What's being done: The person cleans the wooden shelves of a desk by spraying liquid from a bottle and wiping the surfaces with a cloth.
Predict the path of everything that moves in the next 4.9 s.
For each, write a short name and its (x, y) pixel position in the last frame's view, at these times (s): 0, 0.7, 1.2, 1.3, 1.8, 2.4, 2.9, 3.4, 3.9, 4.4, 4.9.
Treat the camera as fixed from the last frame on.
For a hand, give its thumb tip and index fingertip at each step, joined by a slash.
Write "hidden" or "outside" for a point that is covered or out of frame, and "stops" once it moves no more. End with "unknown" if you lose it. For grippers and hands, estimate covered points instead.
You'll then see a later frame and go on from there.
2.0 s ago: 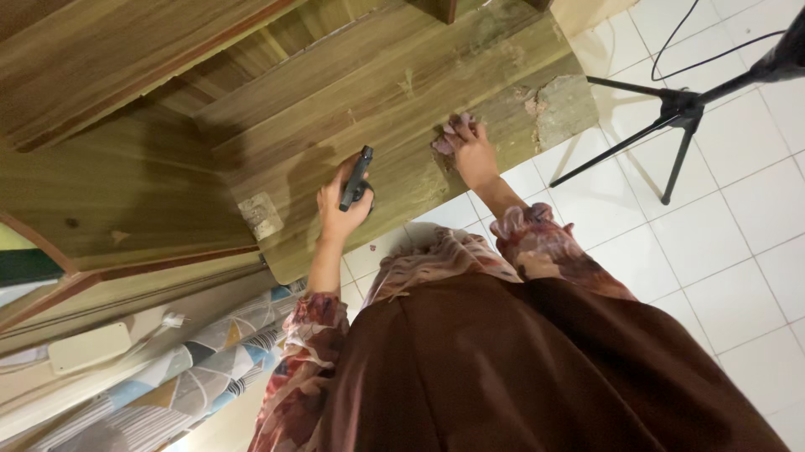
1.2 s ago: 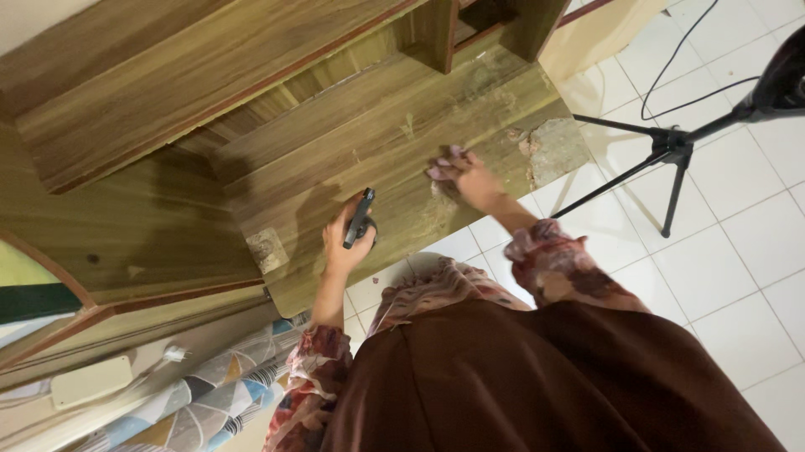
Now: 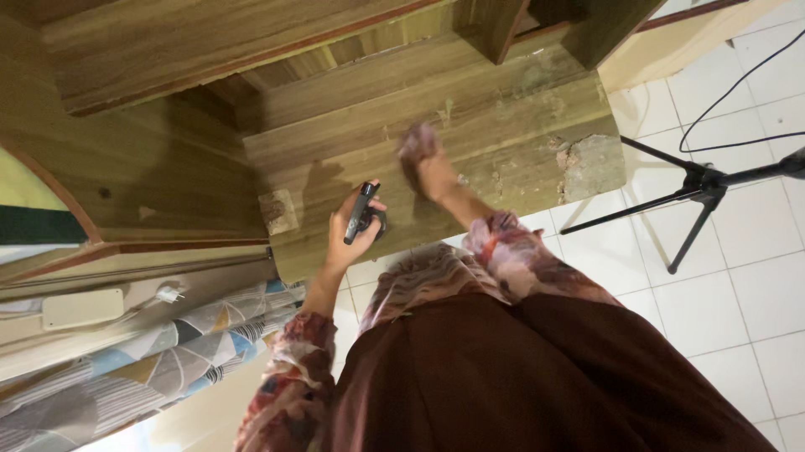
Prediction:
black spray bottle: (367, 218) (366, 213) (314, 244) (302, 249) (270, 267) (262, 275) (270, 273) (253, 289) (257, 271) (243, 270) (228, 288)
mauve cleaning cloth: (416, 142) (394, 168) (406, 141) (371, 158) (381, 191) (362, 228) (322, 224) (321, 182) (236, 196) (238, 186) (326, 234)
left hand: (373, 215)/(372, 180) (375, 220)/(365, 183) (321, 243)/(308, 211) (310, 246)/(292, 217) (280, 262)/(259, 236) (274, 270)/(249, 243) (279, 268)/(262, 239) (257, 284)/(237, 254) (263, 265)/(247, 233) (248, 266)/(225, 240) (235, 281)/(218, 263)
right hand: (425, 171)/(409, 147) (399, 191)/(390, 165) (413, 163)/(397, 140) (376, 176)/(356, 161) (394, 204)/(371, 198) (371, 240)/(353, 230) (339, 242)/(316, 227) (336, 186)/(322, 173) (252, 189)/(233, 178) (252, 181)/(236, 169) (348, 239)/(326, 234)

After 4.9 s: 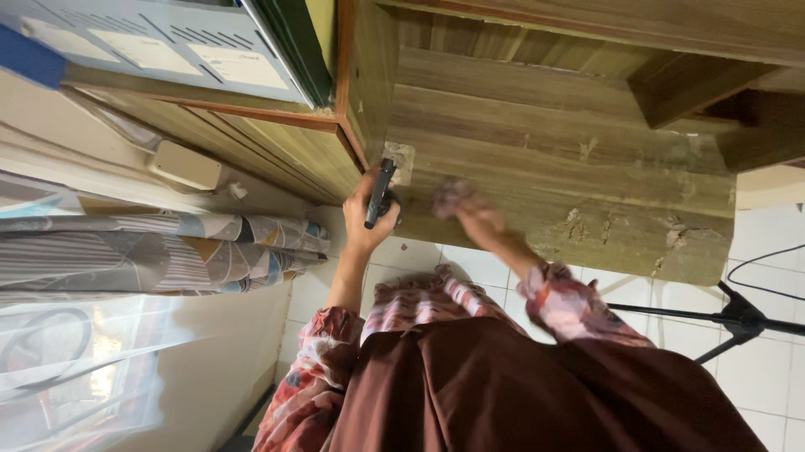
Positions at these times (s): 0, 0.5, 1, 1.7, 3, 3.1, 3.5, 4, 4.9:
black spray bottle: (382, 201) (375, 208) (386, 204) (383, 208) (406, 194) (405, 193) (407, 194) (415, 193) (418, 200)
mauve cleaning cloth: (450, 197) (410, 217) (460, 189) (451, 204) (484, 159) (513, 132) (414, 122) (557, 171) (467, 217)
left hand: (392, 199)/(387, 174) (384, 203)/(373, 170) (393, 202)/(388, 167) (390, 205)/(385, 171) (410, 192)/(407, 159) (409, 192)/(407, 157) (413, 194)/(411, 157) (422, 190)/(416, 160) (427, 196)/(428, 173)
right hand: (468, 212)/(452, 197) (430, 231)/(408, 219) (472, 206)/(458, 182) (464, 212)/(446, 194) (483, 176)/(480, 152) (507, 155)/(498, 126) (417, 151)/(408, 131) (550, 198)/(551, 165) (483, 245)/(470, 218)

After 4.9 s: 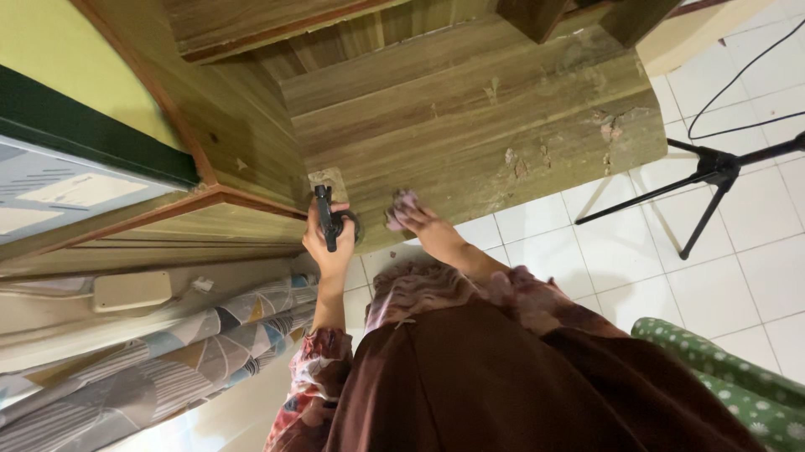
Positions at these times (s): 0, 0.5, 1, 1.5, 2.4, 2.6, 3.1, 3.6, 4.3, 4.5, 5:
black spray bottle: (335, 222) (334, 220) (335, 215) (369, 199) (406, 163) (408, 163) (452, 144) (470, 141) (476, 143) stops
mauve cleaning cloth: (402, 211) (439, 180) (495, 125) (443, 133) (531, 129) (498, 121) (532, 129) (573, 113) (597, 95) (623, 80) (627, 74)
left hand: (342, 215)/(330, 196) (343, 213)/(328, 194) (344, 207)/(329, 184) (380, 196)/(379, 179) (415, 156)/(415, 143) (417, 156)/(415, 137) (461, 140)/(465, 131) (478, 138)/(482, 130) (487, 140)/(489, 129) stops
right hand: (429, 228)/(405, 211) (447, 192)/(438, 178) (497, 151)/(494, 144) (471, 150)/(467, 147) (539, 154)/(527, 124) (512, 144)/(500, 121) (535, 148)/(530, 124) (575, 133)/(567, 117) (598, 119)/(593, 97) (620, 102)/(617, 90) (621, 95)/(622, 70)

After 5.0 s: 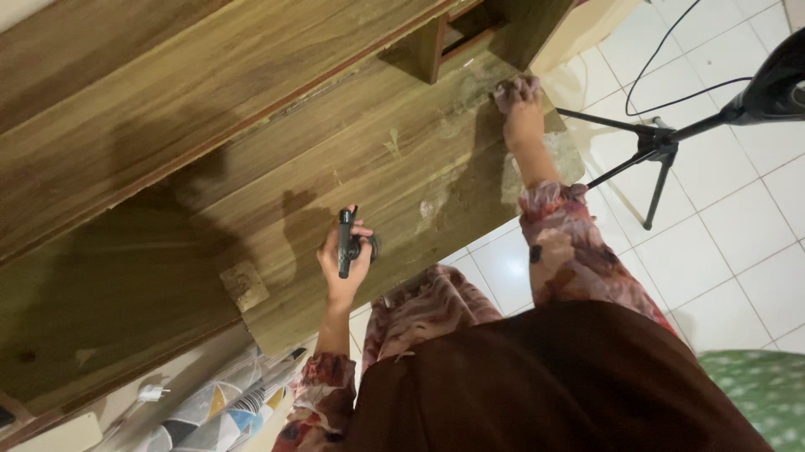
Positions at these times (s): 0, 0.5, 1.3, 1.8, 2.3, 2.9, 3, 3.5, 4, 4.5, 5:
black spray bottle: (352, 246) (354, 247) (346, 264) (304, 290) (274, 305) (261, 317) stops
mauve cleaning cloth: (516, 93) (489, 193) (449, 249) (378, 279) (400, 168) (373, 213) (357, 206) (348, 228) (403, 140) (347, 205) (317, 188)
left hand: (361, 238)/(359, 228) (363, 239)/(363, 232) (352, 258)/(339, 235) (312, 284)/(294, 262) (282, 298)/(256, 273) (271, 309)/(243, 285) (269, 310)/(243, 287) (272, 311)/(253, 291) (267, 307)/(256, 294) (269, 305)/(245, 283) (268, 304)/(253, 288)
right hand: (516, 115)/(509, 90) (494, 207)/(481, 187) (457, 262)/(440, 250) (387, 293)/(373, 277) (398, 184)/(390, 155) (380, 231)/(361, 215) (360, 214)/(353, 198) (348, 248)/(340, 236) (402, 161)/(400, 154) (352, 218)/(342, 216) (341, 210)/(323, 197)

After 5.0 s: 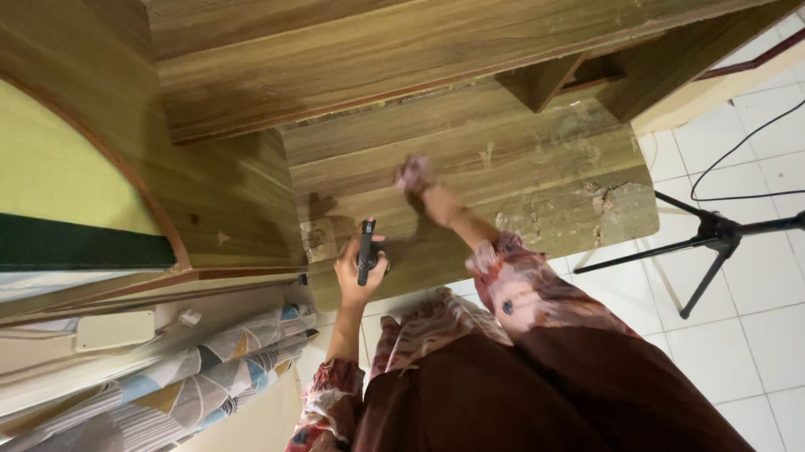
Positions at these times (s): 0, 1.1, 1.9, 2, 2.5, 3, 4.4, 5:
black spray bottle: (370, 256) (373, 258) (402, 271) (408, 268) (413, 262) (402, 259) (402, 173) (434, 161)
mauve cleaning cloth: (414, 175) (444, 241) (531, 106) (512, 137) (498, 167) (466, 36) outside outside
left hand: (379, 252)/(376, 233) (384, 258)/(380, 243) (411, 264)/(403, 224) (418, 262)/(416, 215) (435, 251)/(427, 199) (421, 235)/(420, 177) (413, 150)/(408, 90) (448, 141)/(445, 76)
right hand: (428, 201)/(414, 184) (461, 255)/(442, 240) (577, 96)/(547, 86) (547, 134)/(526, 118) (526, 166)/(503, 134) (455, 54)/(453, 21) outside outside

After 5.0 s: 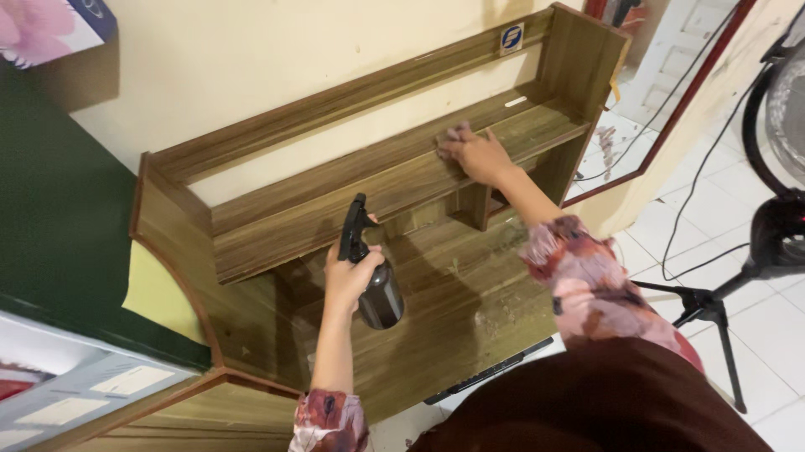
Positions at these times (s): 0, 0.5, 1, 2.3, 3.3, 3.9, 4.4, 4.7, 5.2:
black spray bottle: (372, 271) (410, 256) (427, 243) (472, 209) (466, 209) (447, 218) (415, 232) (388, 248) (344, 280)
mauve cleaning cloth: (455, 141) (464, 166) (457, 160) (525, 129) (558, 106) (456, 146) (422, 131) (398, 184) (359, 150)
left hand: (378, 256)/(368, 220) (417, 241)/(410, 206) (434, 228)/(428, 194) (481, 195)/(477, 162) (476, 197)/(471, 166) (457, 203)/(450, 171) (423, 213)/(410, 180) (393, 227)/(379, 198) (347, 259)/(330, 229)
right hand: (453, 154)/(441, 146) (478, 186)/(452, 179) (468, 177)/(446, 168) (533, 145)/(514, 136) (563, 121)/(548, 113) (473, 171)/(448, 155) (423, 145)/(409, 131) (411, 198)/(387, 179) (358, 165)/(347, 157)

